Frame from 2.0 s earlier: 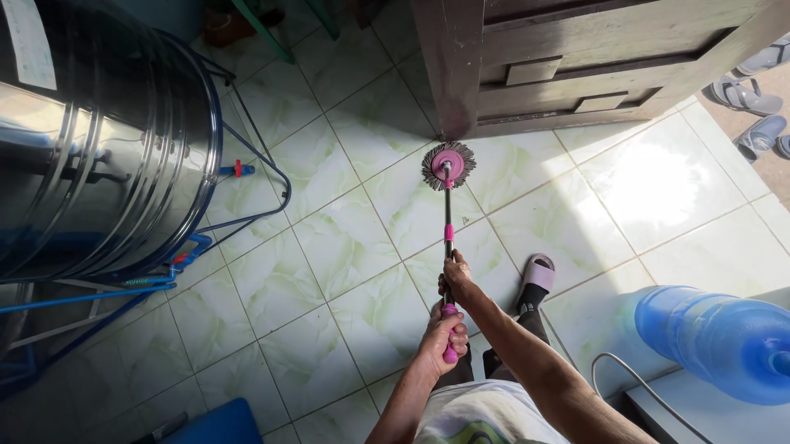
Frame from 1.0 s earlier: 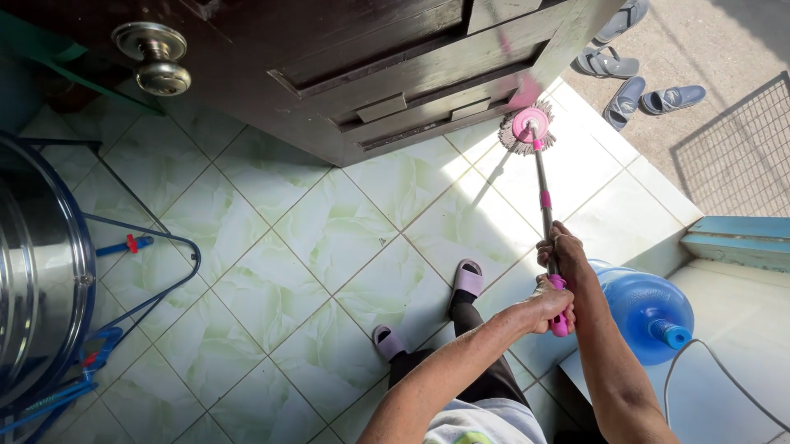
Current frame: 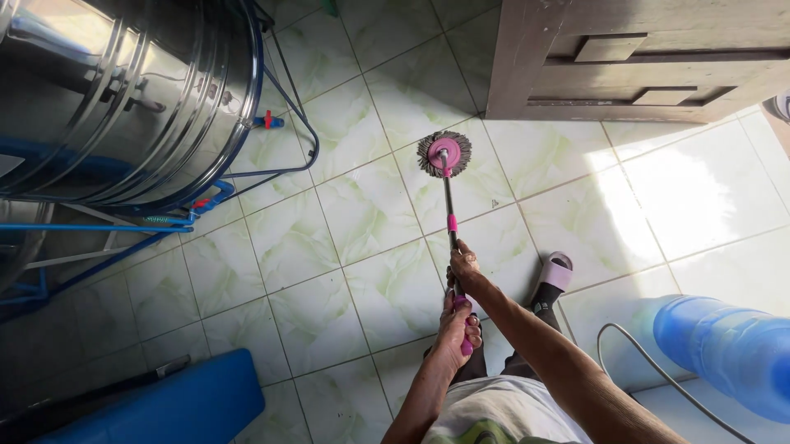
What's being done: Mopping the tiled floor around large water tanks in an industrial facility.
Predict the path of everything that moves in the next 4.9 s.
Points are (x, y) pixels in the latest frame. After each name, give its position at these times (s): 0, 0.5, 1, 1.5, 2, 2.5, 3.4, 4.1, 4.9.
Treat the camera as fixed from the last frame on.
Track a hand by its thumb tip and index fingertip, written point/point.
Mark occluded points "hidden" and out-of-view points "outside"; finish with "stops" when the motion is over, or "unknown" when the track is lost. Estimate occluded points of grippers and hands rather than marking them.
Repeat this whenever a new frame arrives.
pink spin mop: (452, 223) (533, 232) (723, 217) (769, 213) (571, 234) (456, 264) (458, 191) (400, 187) (413, 329)
left hand: (470, 303)/(459, 291) (557, 332)/(533, 309) (729, 314)/(702, 286) (740, 285)/(714, 265) (551, 314)/(537, 298) (453, 340)/(463, 347) (458, 250)/(465, 255) (421, 237)/(421, 224) (478, 400)/(478, 387)
right hand: (453, 248)/(458, 238) (535, 264)/(539, 255) (711, 250)/(712, 245) (739, 238)/(744, 232) (554, 257)/(553, 252) (459, 312)/(459, 304) (488, 251)/(481, 250) (421, 232)/(417, 233) (469, 417)/(473, 396)

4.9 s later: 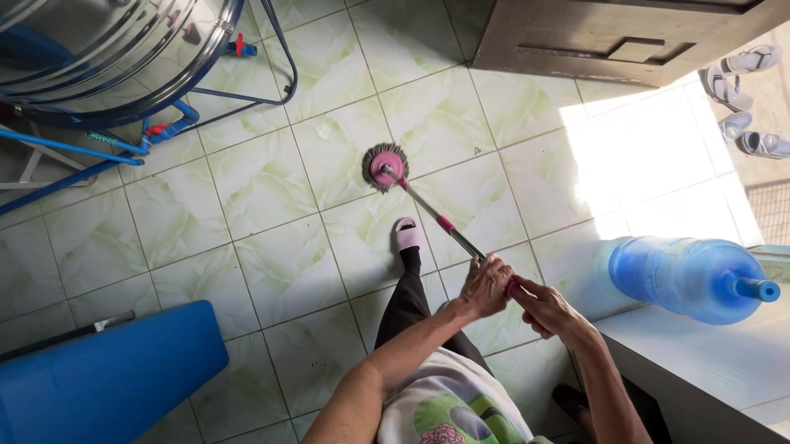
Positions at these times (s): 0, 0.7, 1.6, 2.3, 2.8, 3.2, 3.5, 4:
pink spin mop: (444, 223) (369, 138) (538, 236) (449, 242) (583, 178) (697, 152) (639, 166) (567, 168)
left hand: (507, 289)/(507, 277) (400, 194)/(391, 177) (548, 298)/(542, 305) (383, 302)/(383, 288) (560, 205)/(543, 199) (665, 196)/(651, 185) (604, 208)/(589, 200) (526, 192)/(514, 190)
right hand: (515, 287)/(510, 277) (411, 186)/(412, 179) (545, 313)/(535, 307) (409, 274)/(405, 274) (524, 212)/(522, 212) (654, 183)/(648, 189) (582, 202)/(579, 205) (506, 198)/(502, 200)

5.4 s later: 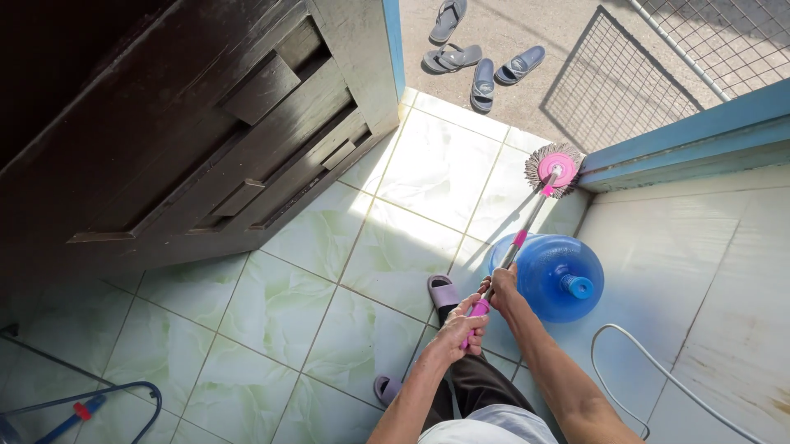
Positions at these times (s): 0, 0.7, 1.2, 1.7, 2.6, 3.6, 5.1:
pink spin mop: (520, 239) (349, 422) (416, 350) outside (363, 437) outside outside
left hand: (488, 318)/(479, 294) outside outside/(414, 432) outside outside outside outside
right hand: (496, 275)/(501, 262) outside (419, 376)/(426, 370) outside outside/(382, 442) outside outside

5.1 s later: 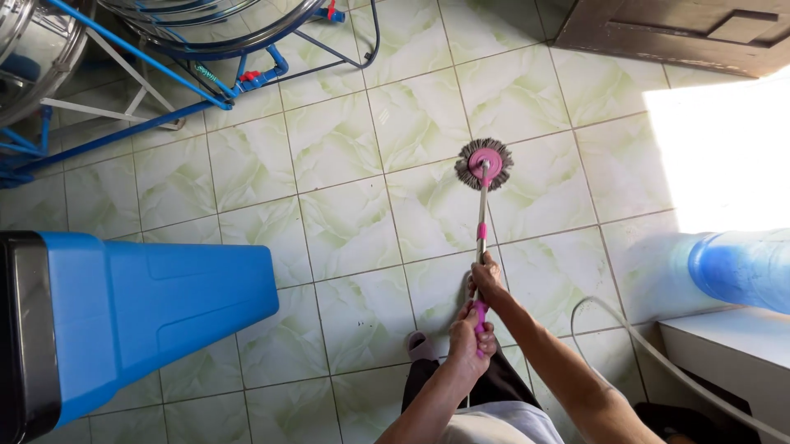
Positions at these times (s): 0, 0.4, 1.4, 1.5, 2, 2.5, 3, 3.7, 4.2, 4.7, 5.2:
pink spin mop: (481, 231) (513, 183) (471, 76) (469, 66) (452, 184) (476, 311) (454, 303) (381, 248) (333, 253) (323, 275) (289, 233)
left hand: (474, 309)/(476, 300) (507, 251)/(511, 262) (479, 125)/(474, 129) (476, 114)/(468, 118) (482, 236)/(460, 213) (520, 358)/(496, 343) (501, 357)/(490, 357) (425, 283)/(404, 272) (373, 277)/(365, 275) (374, 299)/(362, 297) (332, 256)/(326, 257)
right hand: (476, 265)/(481, 251) (518, 229)/(511, 237) (480, 123)/(474, 123) (475, 117)/(470, 116) (483, 239)/(479, 234) (542, 396)/(532, 384) (506, 399)/(509, 381) (427, 314)/(427, 296) (377, 305)/(375, 291) (372, 322)/(371, 308) (331, 270)/(333, 264)

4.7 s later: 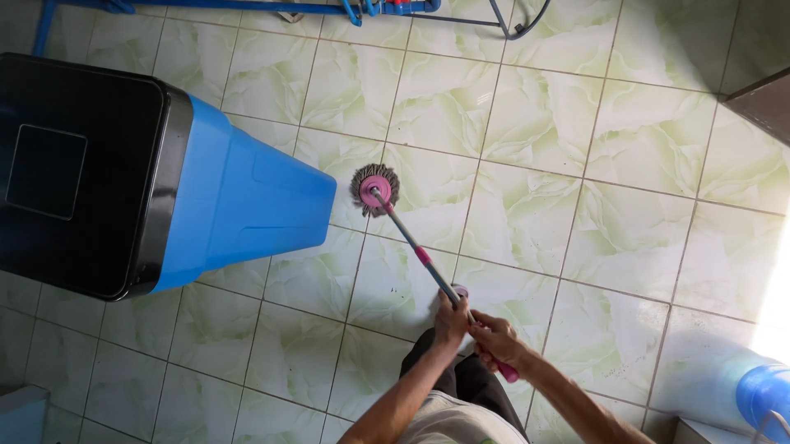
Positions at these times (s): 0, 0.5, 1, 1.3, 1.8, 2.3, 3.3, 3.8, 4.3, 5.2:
pink spin mop: (422, 255) (401, 197) (555, 240) (599, 260) (559, 312) (447, 347) (779, 347) outside outside outside
left hand: (460, 300)/(443, 288) (430, 236)/(420, 232) (552, 301)/(543, 284) (574, 309)/(575, 323) (502, 374)/(503, 379) (350, 383)/(360, 376) (748, 364)/(731, 355) outside outside outside
right hand: (469, 331)/(464, 313) (437, 257)/(436, 248) (564, 327)/(559, 315) (591, 329)/(576, 324) (525, 323)/(529, 328) (414, 348)/(425, 347) (687, 327)/(667, 320) outside outside outside

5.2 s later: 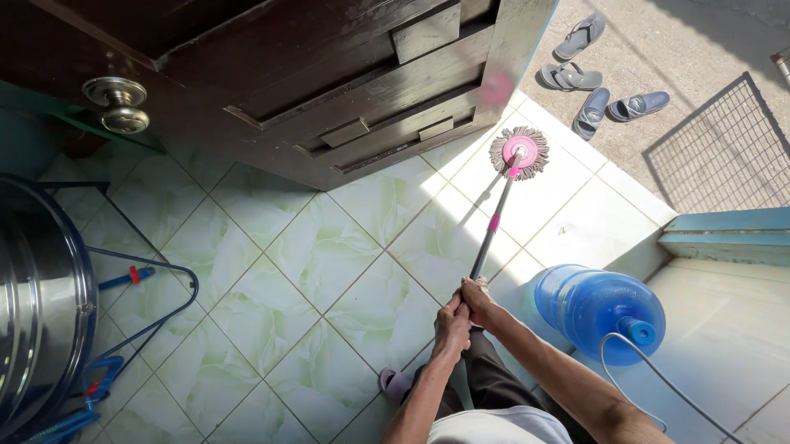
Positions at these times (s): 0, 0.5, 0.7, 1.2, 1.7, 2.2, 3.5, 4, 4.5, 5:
pink spin mop: (494, 224) (443, 248) (375, 285) (284, 384) (258, 338) (209, 243) (108, 269) (117, 301) (77, 255) (50, 232)
left hand: (464, 303)/(463, 288) (409, 326)/(412, 309) (351, 375)/(356, 359) outside (271, 420)/(272, 399) (210, 305)/(214, 293) (118, 314)/(121, 306) (146, 337)/(159, 333) (78, 277)/(89, 274) (90, 245)/(110, 245)
right hand: (464, 276)/(467, 281) (418, 297)/(419, 300) (369, 339)/(367, 345) (306, 441)/(317, 431) (295, 370)/(302, 378) (251, 278)/(257, 283) (167, 296)/(171, 297) (171, 320)/(182, 327) (142, 265)/(149, 267) (98, 239)/(108, 237)

